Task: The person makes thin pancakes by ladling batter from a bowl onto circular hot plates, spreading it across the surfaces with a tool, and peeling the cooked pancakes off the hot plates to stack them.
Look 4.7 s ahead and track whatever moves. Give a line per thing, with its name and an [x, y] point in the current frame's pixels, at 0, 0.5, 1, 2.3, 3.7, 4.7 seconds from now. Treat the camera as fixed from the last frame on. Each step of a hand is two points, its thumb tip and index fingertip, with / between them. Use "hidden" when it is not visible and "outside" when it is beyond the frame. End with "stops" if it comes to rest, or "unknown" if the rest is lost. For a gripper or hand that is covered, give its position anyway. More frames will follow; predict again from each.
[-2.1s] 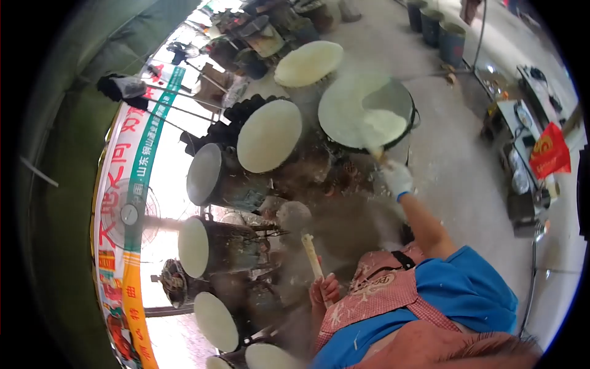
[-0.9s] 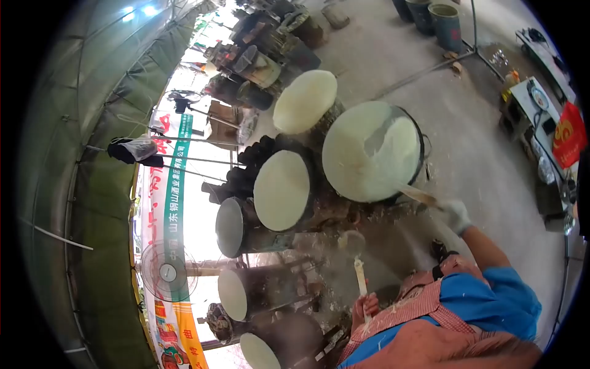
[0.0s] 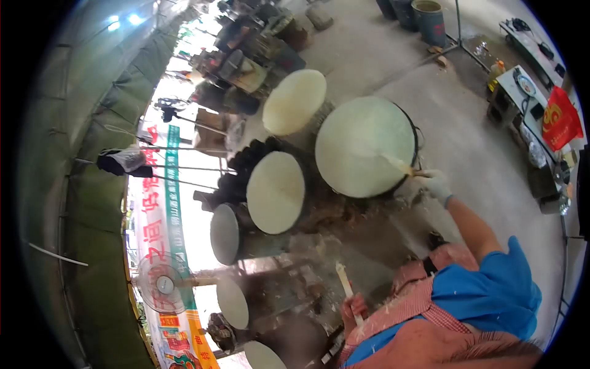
metal ladle with wooden handle: [341, 270] [333, 231] [354, 195] [455, 358] outside [264, 328]
long wooden batter spreader: [398, 165] [419, 140] [396, 189] outside outside [276, 297]
left hand: [351, 300]/[353, 285] [338, 254]/[341, 242] [361, 210]/[361, 223] [451, 355]/[454, 353] outside [268, 333]/[267, 328]
right hand: [418, 174]/[416, 175] [427, 156]/[429, 156] [418, 210]/[419, 206] outside outside [283, 275]/[285, 269]

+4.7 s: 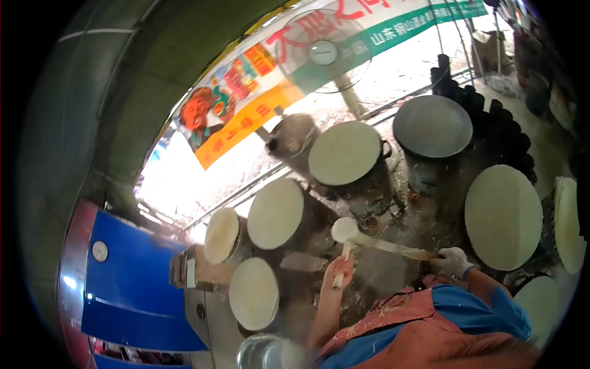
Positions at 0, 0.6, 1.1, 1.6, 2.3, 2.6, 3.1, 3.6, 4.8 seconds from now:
metal ladle with wooden handle: [346, 249] [429, 111] [401, 72] [382, 129] [382, 126] [380, 128] [362, 139] [355, 141] [326, 154]
long wooden batter spreader: [395, 248] [453, 124] [459, 118] [426, 113] [435, 112] [436, 115] [435, 118] [441, 124] [415, 139]
left hand: [340, 256]/[349, 254] [428, 124]/[427, 116] [401, 97]/[398, 83] [370, 148]/[372, 136] [373, 148]/[373, 134] [372, 150]/[371, 136] [363, 163]/[356, 150] [362, 165]/[351, 153] [315, 186]/[323, 174]
right hand: [433, 263]/[438, 259] [463, 156]/[466, 153] [454, 138]/[453, 140] [432, 132]/[435, 133] [453, 130]/[454, 132] [456, 128]/[457, 131] [463, 127]/[461, 127] [470, 127]/[467, 127] [421, 160]/[424, 162]

